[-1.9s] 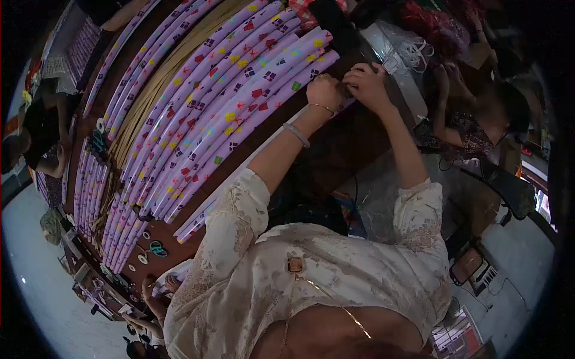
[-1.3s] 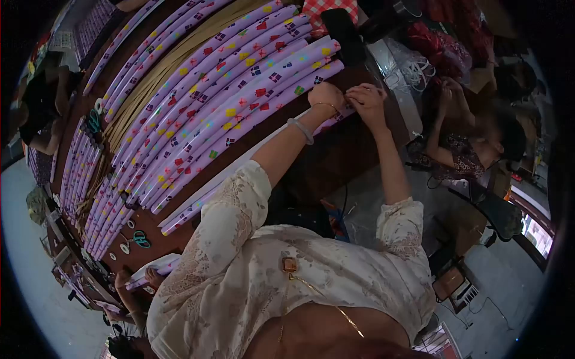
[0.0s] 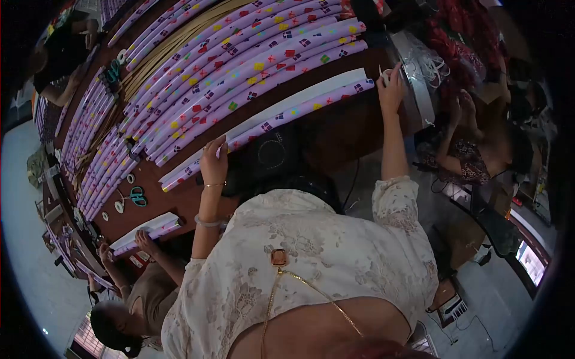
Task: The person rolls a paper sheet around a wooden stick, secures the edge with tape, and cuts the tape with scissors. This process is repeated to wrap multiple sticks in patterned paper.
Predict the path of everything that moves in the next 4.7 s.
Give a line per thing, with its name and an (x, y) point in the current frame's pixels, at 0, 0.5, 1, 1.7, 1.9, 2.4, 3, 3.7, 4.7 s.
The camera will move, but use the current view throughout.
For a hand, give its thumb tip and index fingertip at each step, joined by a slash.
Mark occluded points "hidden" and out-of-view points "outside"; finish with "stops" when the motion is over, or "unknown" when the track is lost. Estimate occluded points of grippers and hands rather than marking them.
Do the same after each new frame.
left hand: (225, 144)/(223, 137) (223, 146)/(222, 138) (239, 127)/(236, 119) (248, 120)/(246, 117) (249, 118)/(247, 116) (247, 120)/(248, 118) (247, 119)/(245, 117) (247, 120)/(246, 117) (218, 141)/(214, 138)
right hand: (381, 76)/(396, 62) (379, 65)/(392, 52) (311, 90)/(310, 85) (306, 93)/(307, 90) (307, 92)/(307, 90) (313, 91)/(311, 86) (345, 80)/(345, 78) (343, 77)/(344, 76) (356, 73)/(351, 59)

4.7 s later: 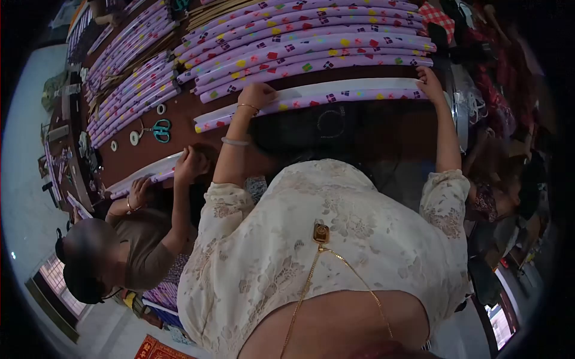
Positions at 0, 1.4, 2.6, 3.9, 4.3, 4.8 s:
purple patterned paper roll: (316, 95) (297, 99) (288, 99) (309, 91) stops
white tape backing strip: hidden hidden (202, 113) (387, 93) (358, 92) (368, 88)
left hand: (276, 95)/(272, 93) (204, 116)/(199, 110) (201, 118)/(201, 107) (204, 111)/(203, 104) (254, 102)/(253, 97) (245, 105)/(246, 99)
right hand: (416, 83)/(416, 70) (213, 113)/(213, 109) (204, 114)/(206, 111) (438, 116)/(442, 117) (350, 93)/(351, 86) (363, 82)/(360, 82)

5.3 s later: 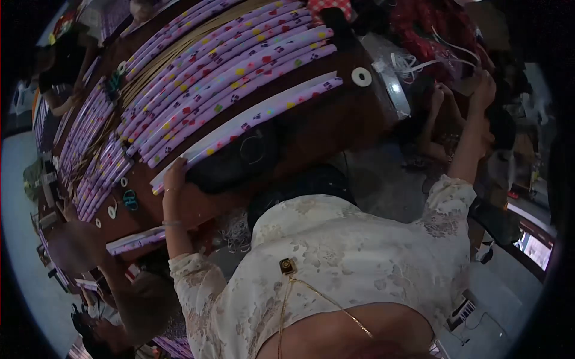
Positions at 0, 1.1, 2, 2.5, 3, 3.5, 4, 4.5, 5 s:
purple patterned paper roll: (244, 122) (246, 129) (246, 120) (247, 120) (251, 123) (254, 128) (244, 138) (234, 146) (233, 143)
white tape backing strip: (449, 56) (418, 64) hidden hidden hidden hidden hidden hidden hidden
left hand: (186, 167)/(185, 160) (188, 171)/(187, 160) (187, 167)/(187, 158) (187, 169)/(187, 157) (187, 173)/(186, 161) (185, 173)/(182, 162) (182, 177)/(177, 167) (167, 187)/(161, 178) (161, 179)/(156, 170)
right hand: (486, 72)/(482, 74) (399, 62)/(398, 60) (297, 108)/(297, 89) (308, 103)/(304, 90) (311, 104)/(307, 90) (310, 104)/(307, 88) (248, 66)/(249, 59) (190, 48)/(189, 44) (184, 45)/(188, 43)

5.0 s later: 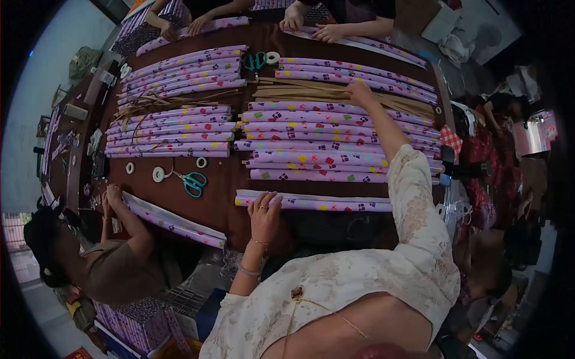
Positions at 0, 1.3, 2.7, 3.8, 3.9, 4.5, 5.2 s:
thin flat brown stick: (355, 91) (392, 171) (335, 210) (329, 197) stops
left hand: (277, 207)/(280, 197) (326, 241)/(344, 213) (228, 200)/(228, 197) (229, 192)/(220, 184) (229, 191)/(220, 184) stops
right hand: (345, 93)/(347, 94) (487, 200)/(486, 194) (430, 215)/(429, 216) (427, 201)/(428, 198) stops

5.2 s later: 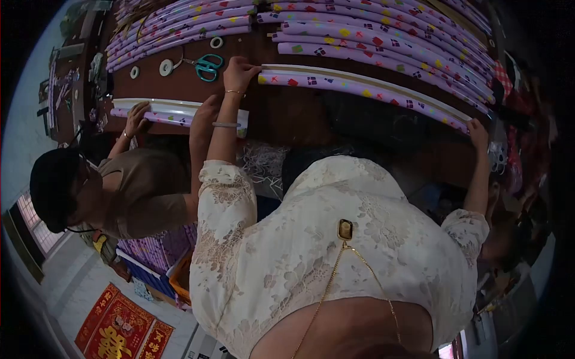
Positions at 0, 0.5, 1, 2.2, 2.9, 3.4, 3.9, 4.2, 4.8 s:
thin flat brown stick: (373, 82) (377, 87) (381, 86) (389, 88) (401, 91) (401, 92) (395, 90) (393, 87) (393, 86)
right hand: (468, 121)/(470, 124) (469, 123)/(470, 125) (470, 123)/(472, 125) (471, 126)/(476, 131) (480, 132)/(484, 134) (483, 132)/(486, 131) (483, 132)/(484, 131) (471, 116)/(472, 112) (431, 111)/(433, 102)

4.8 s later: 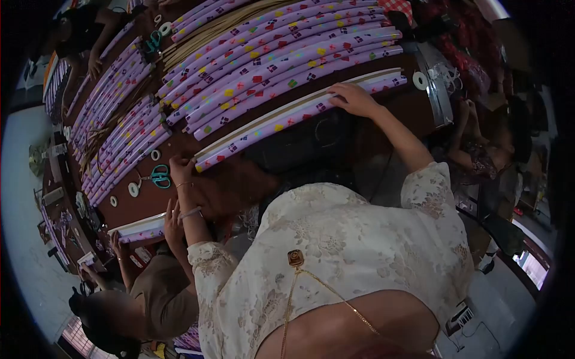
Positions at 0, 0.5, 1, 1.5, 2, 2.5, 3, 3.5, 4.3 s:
left hand: (194, 159)/(180, 156) (191, 157)/(178, 155) (225, 158)/(220, 148) (223, 157)/(217, 148) (224, 160)/(218, 150) (220, 157)/(217, 151) (224, 158)/(219, 149) (224, 157)/(220, 147) (222, 156)/(214, 147)
right hand: (332, 101)/(330, 92) (383, 90)/(384, 74) (381, 92)/(384, 80) (380, 94)/(383, 80) (381, 96)/(383, 82) (378, 93)/(377, 81) (380, 92)/(382, 79) (380, 90)/(383, 78) (383, 88)/(381, 76)

